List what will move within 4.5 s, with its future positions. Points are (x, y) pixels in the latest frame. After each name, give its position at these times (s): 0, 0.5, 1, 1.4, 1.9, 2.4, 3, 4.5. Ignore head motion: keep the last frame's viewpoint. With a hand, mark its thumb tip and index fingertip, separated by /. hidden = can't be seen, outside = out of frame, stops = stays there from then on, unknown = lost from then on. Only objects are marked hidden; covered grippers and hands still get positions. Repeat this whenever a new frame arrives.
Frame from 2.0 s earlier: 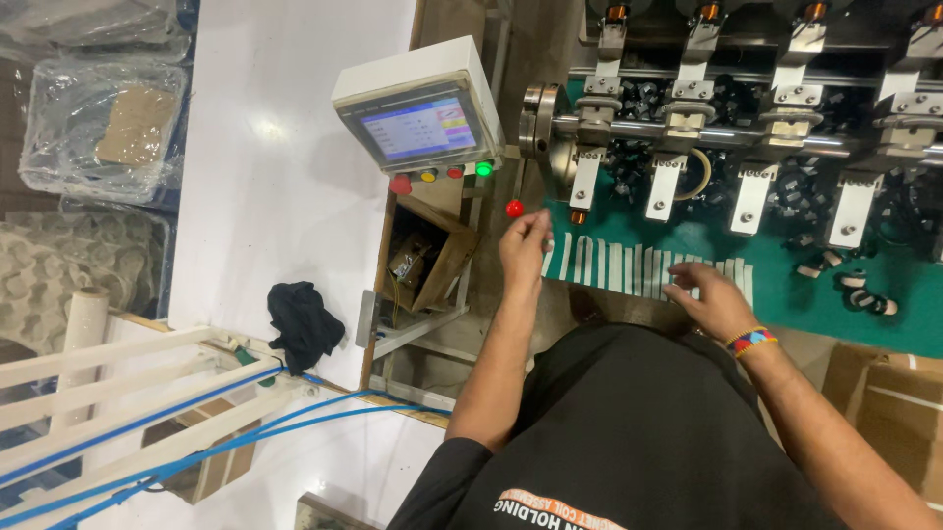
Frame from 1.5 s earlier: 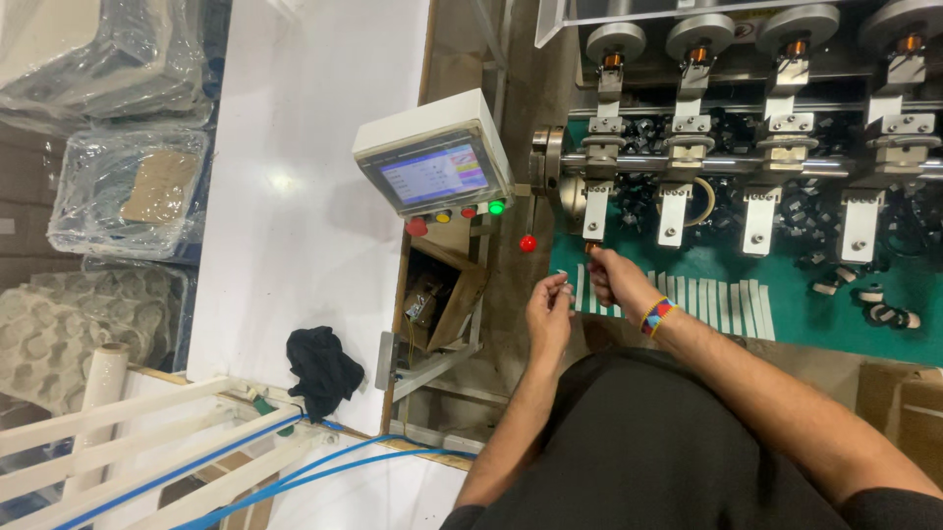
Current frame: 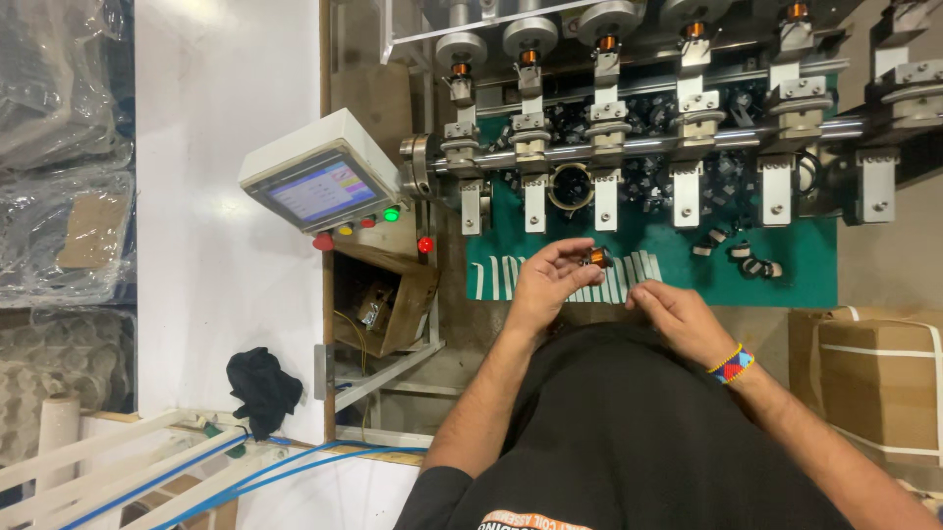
copper wire coil on black bobbin: (597, 256) (646, 266) (576, 290) (577, 288) (573, 287) (577, 289) (641, 295) hidden
white tape strip: (654, 266) (654, 266) (654, 276) (589, 304) (592, 298) (579, 289) (639, 291) hidden
left hand: (591, 268)/(591, 241) (641, 283)/(633, 254) (578, 304)/(568, 279) (576, 304)/(567, 265) (579, 299)/(582, 271) (566, 293)/(581, 284) (645, 313)/(641, 252) (653, 221)/(642, 179)
right hand: (636, 291)/(629, 304) (639, 309)/(639, 322) (649, 259)/(648, 238) (599, 310)/(597, 294) (595, 324)/(588, 329) (597, 286)/(594, 278) (659, 288)/(659, 281) (714, 378)/(716, 377)

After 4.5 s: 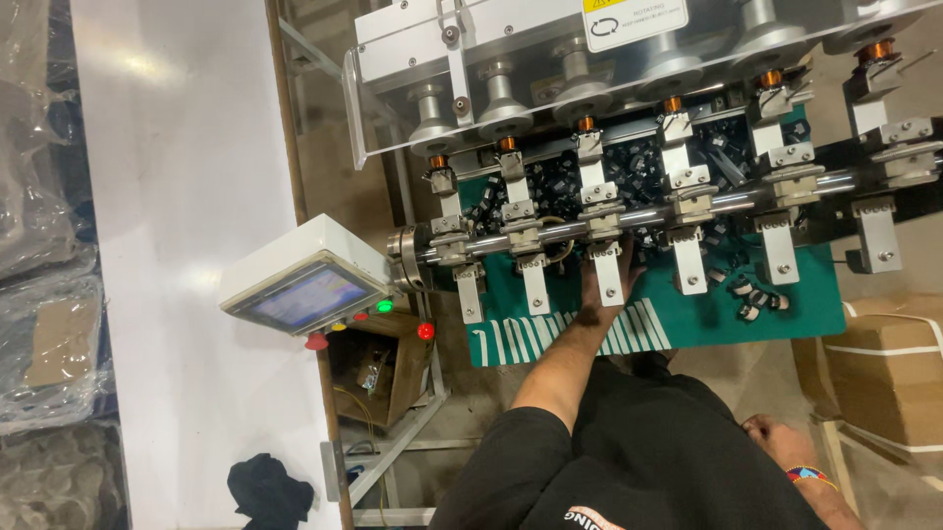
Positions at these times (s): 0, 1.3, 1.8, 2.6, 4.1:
handful of black plastic bobbins: hidden hidden (581, 334) (578, 356) (721, 356)
left hand: (646, 265)/(629, 225) (616, 242)/(633, 240) (573, 293)/(606, 309) (578, 312)/(601, 329) (737, 327)/(728, 321)
right hand: (734, 416)/(735, 412) (719, 417)/(719, 414) (670, 357)/(671, 352) (595, 335)/(585, 312) (791, 313)/(765, 296)

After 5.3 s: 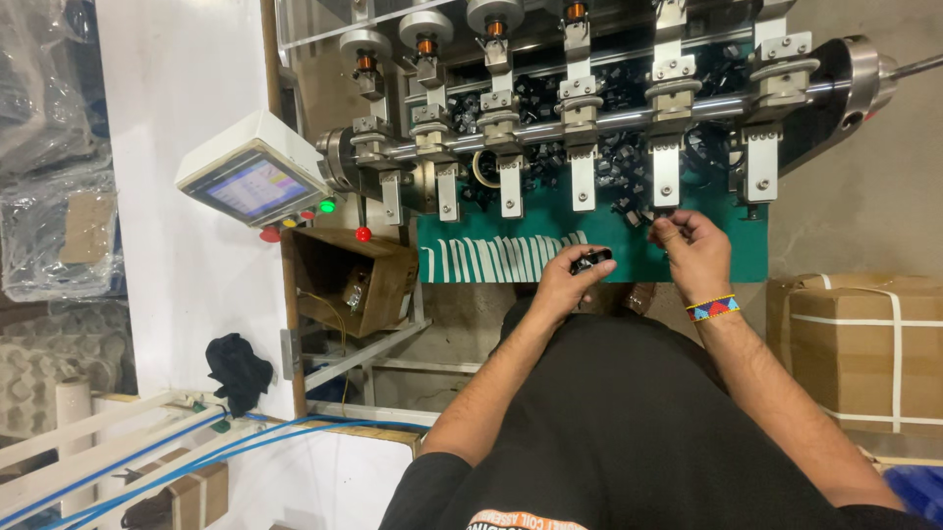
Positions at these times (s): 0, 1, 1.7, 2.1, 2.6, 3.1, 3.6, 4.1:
handful of black plastic bobbins: (589, 262) (531, 258) (499, 287) (495, 266) hidden hidden hidden hidden
black plastic bobbin: hidden hidden hidden hidden (475, 264) (475, 233) stops
black plastic bobbin: hidden hidden hidden hidden hidden hidden (447, 264) (432, 235)
left hand: (610, 265)/(608, 252) (541, 259)/(538, 247) (502, 265)/(516, 259) (509, 275)/(503, 264) (484, 270)/(480, 249) (465, 279)/(472, 275) (444, 273)/(435, 250) (423, 264)/(413, 249)
right hand: (661, 220)/(662, 219) (604, 223)/(603, 224) (543, 242)/(548, 234) (543, 237)/(550, 231) (498, 273)/(496, 269) (485, 239)/(484, 238) (465, 267)/(468, 256) (436, 236)/(435, 237)

